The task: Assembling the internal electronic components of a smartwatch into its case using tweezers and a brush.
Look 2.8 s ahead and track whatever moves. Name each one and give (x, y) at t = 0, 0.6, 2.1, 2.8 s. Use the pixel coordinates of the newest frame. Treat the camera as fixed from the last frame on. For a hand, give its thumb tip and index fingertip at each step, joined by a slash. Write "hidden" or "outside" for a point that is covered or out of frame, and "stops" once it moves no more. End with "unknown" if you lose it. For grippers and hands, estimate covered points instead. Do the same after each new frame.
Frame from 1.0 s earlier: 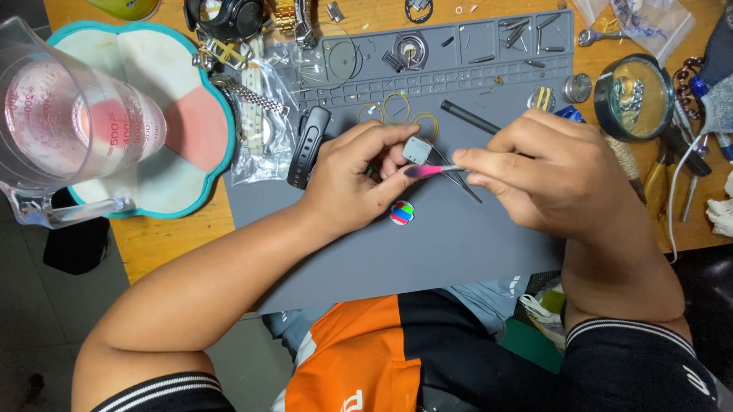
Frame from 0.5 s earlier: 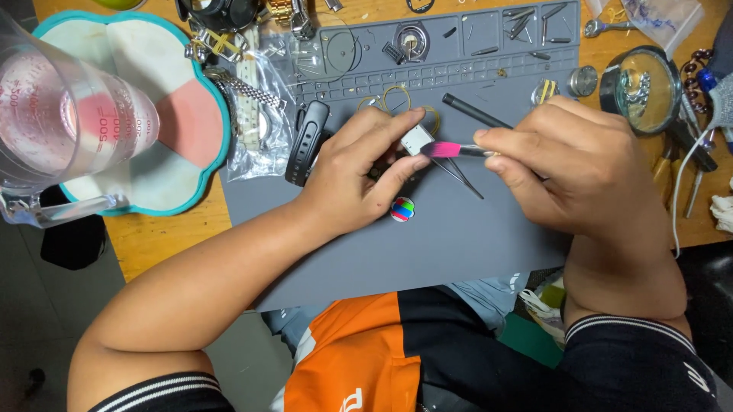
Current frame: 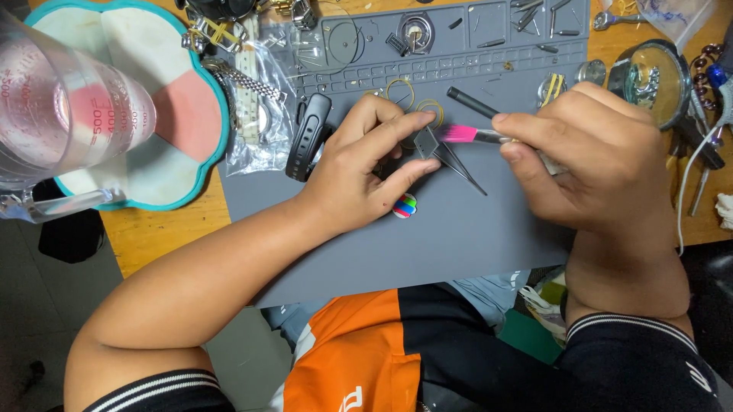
brush with pink bristles: (488, 136) (488, 118) (492, 134) (443, 155)
left hand: (432, 165)/(430, 114) (426, 154)/(426, 113) (431, 161)/(423, 130) (427, 157)/(429, 136)
right hand: (504, 139)/(498, 125) (504, 114)/(499, 108) (507, 139)/(499, 115) (460, 167)/(454, 156)

